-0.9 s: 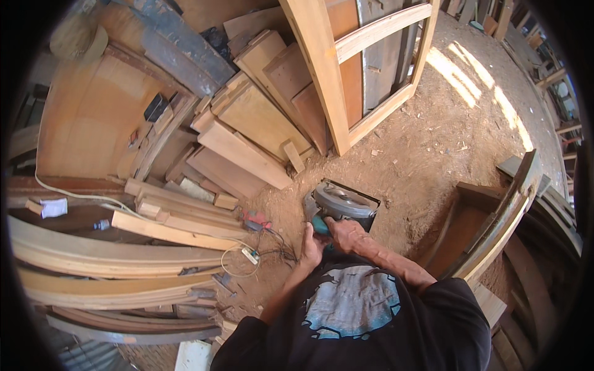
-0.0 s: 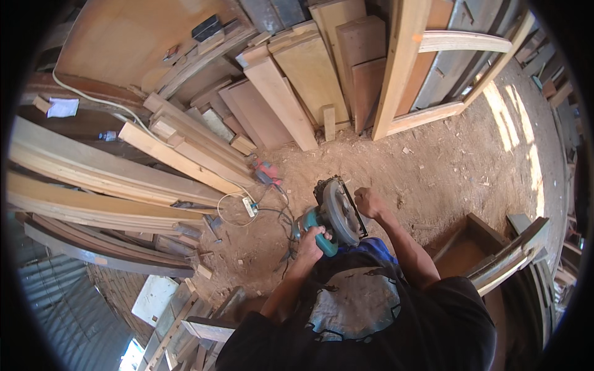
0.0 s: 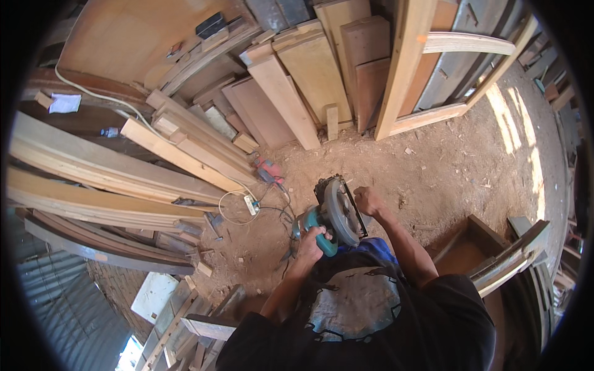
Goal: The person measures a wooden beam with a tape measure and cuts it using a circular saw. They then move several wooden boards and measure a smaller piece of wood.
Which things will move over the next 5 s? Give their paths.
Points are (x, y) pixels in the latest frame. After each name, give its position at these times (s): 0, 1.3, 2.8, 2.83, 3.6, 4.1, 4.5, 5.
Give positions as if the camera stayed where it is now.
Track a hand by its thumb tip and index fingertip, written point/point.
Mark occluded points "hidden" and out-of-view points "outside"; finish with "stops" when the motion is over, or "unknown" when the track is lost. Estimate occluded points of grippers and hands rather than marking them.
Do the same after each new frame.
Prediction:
teal circular saw: (329, 218) (303, 225) (356, 211) (363, 209) (410, 184) (395, 185) (381, 174) (374, 167)
black power cord of the saw: (287, 250) (287, 250) (289, 214) (288, 214) (304, 214) (306, 269) (322, 261) (322, 288)
left hand: (321, 229)/(319, 225) (305, 221)/(311, 221) (219, 225)/(224, 219) (215, 227)/(221, 222) (261, 233)/(261, 233) (254, 288)/(258, 286) (316, 242)/(320, 241) (322, 245)/(324, 244)
right hand: (358, 198)/(356, 196) (313, 238)/(314, 221) (365, 191)/(368, 194) (371, 190)/(374, 194) (395, 191)/(400, 183) (383, 183)/(390, 180) (365, 182)/(375, 178) (360, 177)/(366, 172)

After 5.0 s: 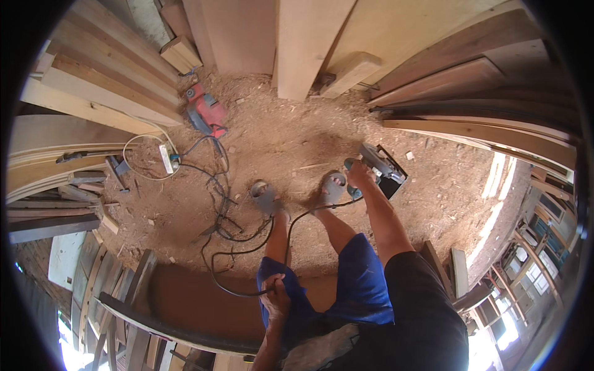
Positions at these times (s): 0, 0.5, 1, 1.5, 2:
teal circular saw: (376, 173) (338, 159) stops
black power cord of the saw: (255, 294) (256, 303) (273, 266) (274, 288) (219, 305)
left hand: (276, 281)/(279, 277) (280, 279)/(282, 274) (311, 276)/(308, 275) (213, 269)/(238, 258) (131, 308)/(133, 315)
right hand: (346, 172)/(356, 165) (314, 168)/(313, 158) (256, 258)/(274, 260) (324, 316)/(317, 305) (325, 272)/(321, 256)

